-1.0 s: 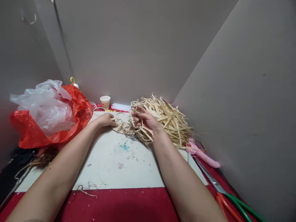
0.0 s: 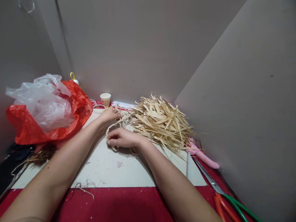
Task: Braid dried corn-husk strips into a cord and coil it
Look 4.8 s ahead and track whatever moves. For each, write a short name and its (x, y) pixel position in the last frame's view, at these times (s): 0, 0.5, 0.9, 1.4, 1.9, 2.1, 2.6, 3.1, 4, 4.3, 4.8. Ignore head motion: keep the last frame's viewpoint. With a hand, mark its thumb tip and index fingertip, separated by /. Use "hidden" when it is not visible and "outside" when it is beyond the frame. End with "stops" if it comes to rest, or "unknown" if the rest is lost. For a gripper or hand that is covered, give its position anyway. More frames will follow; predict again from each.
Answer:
braided corn-husk cord with coiled end: (121, 121) (125, 123) (131, 113) (126, 117) (126, 125) (123, 119) (114, 113) (120, 107) (119, 120) (117, 120) (116, 119)
dried corn-husk strip: hidden (102, 104) (93, 120) (111, 107) (111, 108) (105, 101) (97, 94) (80, 87) (119, 98) (118, 96) (115, 94)
left hand: (123, 117)/(118, 119) (110, 88)/(113, 95) (114, 98)/(111, 105) (126, 95)/(125, 105) (124, 105)/(118, 109) (118, 96)/(115, 100) (109, 86)/(109, 89) (90, 77)/(90, 82) (129, 108)/(127, 109) (128, 106)/(125, 108) (125, 101)/(123, 103)
right hand: (108, 145)/(110, 147) (129, 110)/(131, 112) (149, 98)/(156, 92) (133, 105)/(135, 99) (126, 109)/(123, 106) (135, 101)/(134, 102) (120, 125)/(121, 127) (142, 102)/(144, 106) (136, 99)/(131, 106) (132, 105)/(131, 107) (130, 111)/(131, 109)

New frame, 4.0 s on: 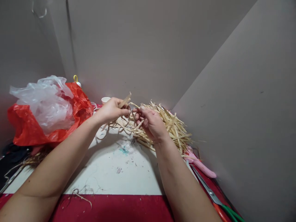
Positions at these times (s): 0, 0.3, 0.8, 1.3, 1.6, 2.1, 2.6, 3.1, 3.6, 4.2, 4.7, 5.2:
braided corn-husk cord with coiled end: (121, 125) (120, 124) (118, 124) (120, 130) (122, 135) (119, 136) (119, 137) (115, 139) (114, 139) (114, 140) (113, 138) (114, 137)
dried corn-husk strip: (123, 103) (122, 101) (119, 99) (91, 95) (131, 105) (128, 103) (129, 103) (131, 105) (132, 106) (131, 106) (130, 107) (127, 105)
left hand: (132, 113)/(130, 114) (131, 112)/(128, 113) (128, 106)/(126, 108) (107, 91)/(108, 84) (147, 118)/(141, 116) (147, 121)/(141, 122) (147, 120)/(142, 124) (149, 121)/(144, 129) (150, 120)/(145, 134) (148, 119)/(144, 133) (146, 126)/(139, 130) (142, 121)/(136, 126)
right hand: (140, 105)/(134, 111) (136, 111)/(133, 113) (133, 117)/(134, 115) (150, 103)/(151, 109) (144, 105)/(145, 113) (150, 109)/(147, 112) (150, 114)/(148, 119) (156, 113)/(153, 121) (152, 116)/(153, 124) (149, 117)/(148, 120) (151, 113)/(152, 117) (155, 109)/(150, 114)

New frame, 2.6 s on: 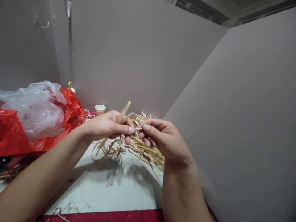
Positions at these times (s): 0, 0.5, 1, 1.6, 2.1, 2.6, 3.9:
braided corn-husk cord with coiled end: (111, 148) (107, 149) (106, 150) (106, 151) (105, 148) (106, 147) (108, 143)
dried corn-husk strip: (122, 115) (124, 117) (125, 117) (124, 118) (123, 118) (120, 116) (116, 121)
left hand: (138, 131)/(133, 135) (140, 133)/(136, 140) (141, 132)/(136, 145) (139, 131)/(135, 144) (137, 137)/(131, 141) (133, 132)/(127, 136) (128, 120)/(124, 125)
right hand: (141, 126)/(139, 131) (146, 126)/(144, 133) (143, 128)/(143, 135) (140, 129)/(139, 131) (142, 125)/(143, 129) (145, 122)/(141, 126) (129, 121)/(127, 120)

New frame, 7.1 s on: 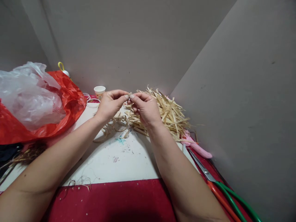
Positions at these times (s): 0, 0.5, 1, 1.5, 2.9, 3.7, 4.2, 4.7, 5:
braided corn-husk cord with coiled end: (116, 124) (119, 124) (120, 123) (117, 124) (111, 127) (113, 126) stops
dried corn-husk strip: (129, 117) (129, 122) (128, 119) (125, 122) (128, 131) hidden hidden (133, 121) (136, 126)
tapered corn-husk strip: hidden hidden hidden hidden (160, 95) (134, 122) (135, 122) (148, 115) (210, 100)
left hand: (131, 96)/(132, 97) (132, 96)/(132, 97) (130, 98)/(128, 99) (128, 100)/(128, 100) (128, 106)/(127, 107) (135, 101)/(130, 102) (135, 101)/(131, 103) (133, 100)/(129, 101) (130, 99)/(129, 100)
right hand: (128, 94)/(131, 98) (131, 92)/(131, 97) (131, 94)/(131, 97) (130, 94)/(131, 98) (162, 89)/(161, 91) (128, 102)/(133, 105) (130, 102)/(135, 103) (144, 95)/(149, 98) (208, 83)/(223, 78)

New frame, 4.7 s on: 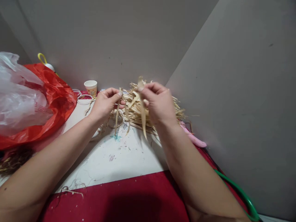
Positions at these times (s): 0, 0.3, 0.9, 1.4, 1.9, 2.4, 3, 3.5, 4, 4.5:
dried corn-husk strip: (127, 117) (131, 122) (120, 125) hidden hidden hidden hidden hidden hidden hidden
tapered corn-husk strip: (143, 110) (206, 89) (184, 98) (166, 105) (147, 109) (146, 109) (130, 109) (131, 119) (129, 119) (130, 121)
wide pale corn-husk strip: hidden (145, 101) (142, 99) (155, 86) (139, 122) (126, 120) (123, 109) (123, 110) (123, 110) (126, 109)
left hand: (125, 94)/(121, 96) (122, 93)/(121, 95) (119, 95)/(120, 94) (125, 97)/(123, 92) (137, 94)/(132, 98) (135, 105)/(128, 100) (125, 91)/(119, 93) (126, 93)/(123, 99) (125, 94)/(121, 95) (127, 91)/(123, 94)
right hand: (138, 88)/(143, 91) (205, 71)/(221, 63) (146, 103)/(145, 104) (152, 91)/(159, 91) (130, 103)/(136, 109) (128, 96)/(135, 102) (129, 81)/(121, 92) (124, 91)/(123, 87) (125, 89)/(125, 92) (125, 91)/(125, 93)

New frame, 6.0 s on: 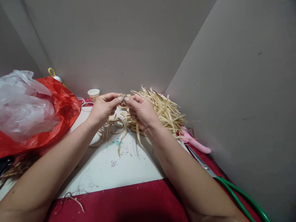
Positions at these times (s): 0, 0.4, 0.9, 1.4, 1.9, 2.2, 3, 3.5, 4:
tapered corn-husk strip: (138, 128) (134, 113) (134, 115) (134, 114) (138, 116) (137, 115) (137, 102) (137, 117) (137, 117)
wide pale corn-husk strip: (125, 118) (125, 119) (126, 119) (125, 121) (126, 121) (126, 120) (125, 123) (118, 130) (125, 129)
left hand: (127, 98)/(123, 100) (125, 98)/(122, 100) (127, 95)/(121, 99) (126, 95)/(121, 103) (127, 95)/(122, 102) (129, 101)/(118, 106) (131, 106)/(126, 111) (125, 98)/(125, 105) (129, 101)/(127, 111)
right hand: (122, 98)/(128, 103) (120, 98)/(127, 101) (125, 97)/(129, 105) (121, 97)/(124, 101) (137, 87)/(135, 101) (123, 96)/(125, 100) (124, 97)/(131, 108) (125, 98)/(124, 109) (123, 102)/(124, 113)

